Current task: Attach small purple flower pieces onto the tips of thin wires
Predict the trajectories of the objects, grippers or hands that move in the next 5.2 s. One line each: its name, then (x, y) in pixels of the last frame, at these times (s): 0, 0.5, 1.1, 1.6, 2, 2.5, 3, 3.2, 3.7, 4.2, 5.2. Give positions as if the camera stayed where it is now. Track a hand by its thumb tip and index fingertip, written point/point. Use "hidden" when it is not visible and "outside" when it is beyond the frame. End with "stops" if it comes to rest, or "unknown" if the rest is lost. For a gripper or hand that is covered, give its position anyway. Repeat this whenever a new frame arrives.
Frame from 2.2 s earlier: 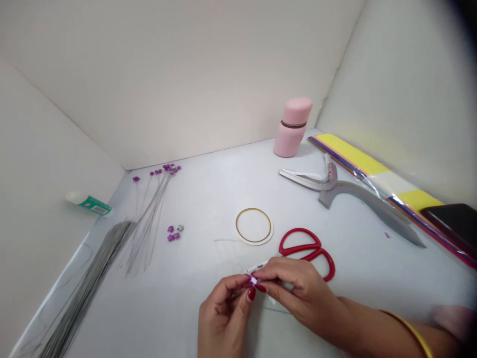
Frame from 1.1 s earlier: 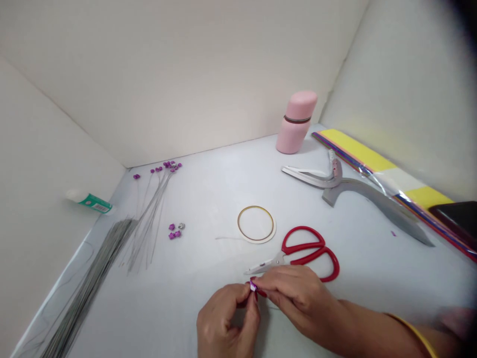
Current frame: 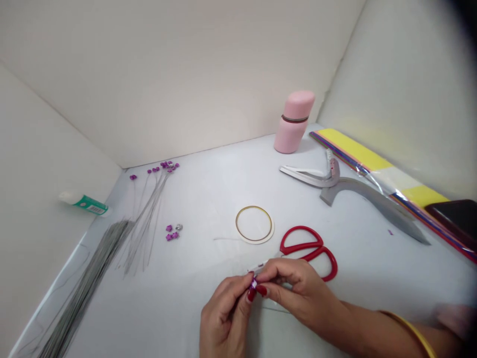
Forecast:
left hand: (253, 294)/(256, 276) (260, 292)/(261, 280) (257, 289)/(260, 281) (254, 286)/(257, 286) (254, 285)/(256, 285) (254, 286)/(255, 282) (251, 284)/(254, 279) (255, 287)/(260, 285) (256, 285)/(258, 280) stops
right hand: (257, 284)/(258, 287) (257, 295)/(267, 291) (256, 283)/(263, 287) (256, 290)/(260, 290) (255, 285)/(259, 288) (255, 286)/(259, 285) (255, 284)/(260, 283) (255, 290)/(262, 284) (255, 290)/(260, 284) (256, 284)/(260, 285) (255, 284)/(256, 285)

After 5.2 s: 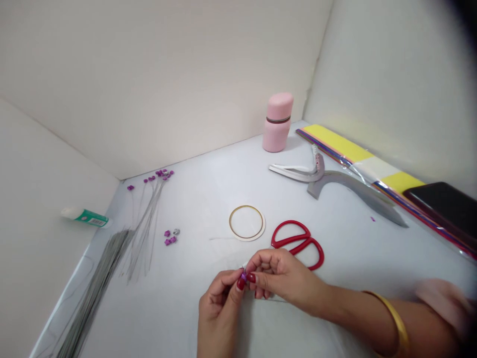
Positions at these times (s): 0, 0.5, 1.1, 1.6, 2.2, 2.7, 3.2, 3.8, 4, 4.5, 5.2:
purple star-shaped flower piece: (244, 276) (236, 272) (227, 269) (222, 269) (217, 271) (227, 273) stops
thin gray wire: (278, 301) (278, 301) (278, 301) (257, 304) hidden hidden (254, 331) (251, 318) (251, 316) (254, 315) (257, 314)
left hand: (245, 279)/(248, 275) (235, 273)/(234, 267) (223, 270)/(223, 262) (220, 272)/(220, 263) (214, 271)/(217, 264) (225, 271)/(226, 267) (225, 272)/(227, 267) (227, 273)/(228, 267) stops
right hand: (245, 277)/(248, 279) (260, 250)/(264, 259) (278, 280)/(274, 283) (279, 271)/(270, 277) (248, 279)/(240, 290) (247, 287)/(248, 294) (240, 281)/(238, 290) (242, 281)/(234, 292) (243, 283)/(234, 294) (244, 284)/(237, 295) (245, 283)/(240, 293)

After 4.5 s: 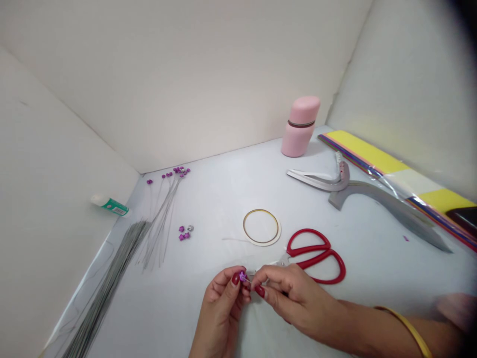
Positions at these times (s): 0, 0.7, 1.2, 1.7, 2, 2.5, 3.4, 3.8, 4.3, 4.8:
purple star-shaped flower piece: (242, 276) (243, 274) (241, 273) (242, 273) (242, 274) (242, 275) (244, 274) (245, 272) (245, 271) (246, 266)
thin gray wire: (289, 323) (289, 322) (271, 339) (272, 335) (271, 335) (266, 337) (276, 340) (270, 347) (268, 333) (278, 308)
purple star-shaped flower piece: (182, 237) (182, 237) (182, 237) (182, 237) (182, 237) (182, 237) (182, 237) (182, 237) (196, 246) (236, 272)
left hand: (242, 275)/(242, 270) (243, 278)/(242, 268) (241, 275)/(243, 266) (242, 275)/(243, 265) (248, 278)/(244, 268) (249, 277)/(246, 269) (245, 276)/(244, 261) (182, 253)/(184, 246) (193, 249)/(194, 242) (238, 271)/(234, 267)
right hand: (259, 289)/(251, 299) (259, 288)/(253, 297) (255, 285)/(252, 295) (254, 284)/(252, 293) (253, 284)/(255, 296) (252, 289)/(255, 301) (254, 285)/(257, 299) (252, 280)/(257, 295) (254, 278)/(255, 294) (255, 276)/(256, 288)

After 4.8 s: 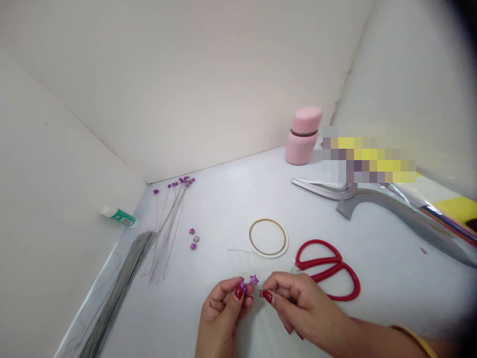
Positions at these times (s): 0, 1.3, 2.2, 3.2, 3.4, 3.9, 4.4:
purple star-shaped flower piece: (254, 280) (254, 284) (254, 291) stops
purple star-shaped flower piece: (243, 286) (252, 287) (252, 293) (254, 295) (255, 297) (251, 294) (251, 294)
left hand: (246, 286)/(241, 282) (260, 291)/(250, 284) (262, 297)/(248, 292) (261, 299)/(246, 282) (261, 302)/(244, 276) (258, 295)/(251, 286) (259, 297)/(250, 290)
right hand: (263, 291)/(265, 305) (265, 296)/(265, 312) (267, 308)/(265, 322) (265, 303)/(263, 317) stops

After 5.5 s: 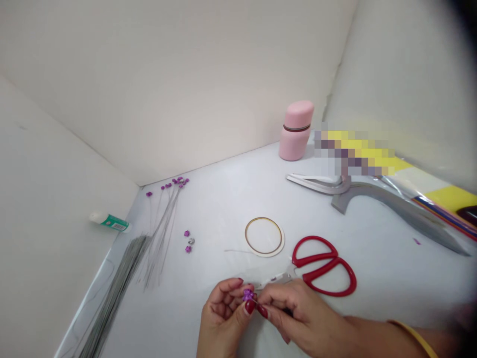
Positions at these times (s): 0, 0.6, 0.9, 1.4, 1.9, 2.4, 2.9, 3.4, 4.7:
left hand: (254, 299)/(241, 284) (253, 302)/(241, 280) (243, 291)/(239, 279) (244, 291)/(239, 280) (251, 299)/(247, 286) (251, 298)/(251, 293) (252, 298)/(253, 296) (251, 297)/(252, 295) (240, 287)/(242, 273)
right hand: (263, 310)/(265, 328) (262, 305)/(259, 319) (264, 302)/(260, 314) (262, 302)/(261, 313) (263, 308)/(262, 321) (262, 311)/(264, 323) (261, 312)/(265, 328) (262, 313)/(266, 327) (259, 299)/(264, 315)

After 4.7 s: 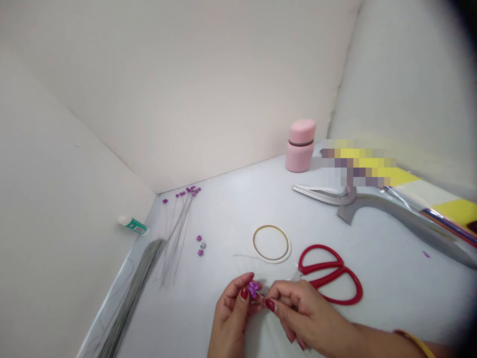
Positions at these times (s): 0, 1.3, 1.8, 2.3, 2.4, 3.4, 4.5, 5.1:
purple star-shaped flower piece: (254, 286) (261, 281) (250, 262) (255, 254) (255, 252) (230, 276) (241, 280) (241, 280)
thin gray wire: (296, 337) outside outside (335, 357) (332, 350) (304, 355) (305, 348) (303, 351)
purple star-shaped flower piece: (253, 293) (256, 268) (281, 347) outside outside (220, 288) (231, 290) (231, 293)
left hand: (249, 287)/(251, 276) (250, 297)/(256, 286) (256, 308)/(264, 299) outside outside (216, 287)/(220, 279) (235, 300)/(235, 284) (231, 294)/(232, 291)
right hand: (267, 300)/(271, 316) (267, 307)/(273, 308) (262, 289)/(266, 291) (266, 274)/(267, 275) (265, 273)/(267, 276) (246, 295)/(246, 303) (254, 299)/(250, 300) (255, 300)/(249, 299)

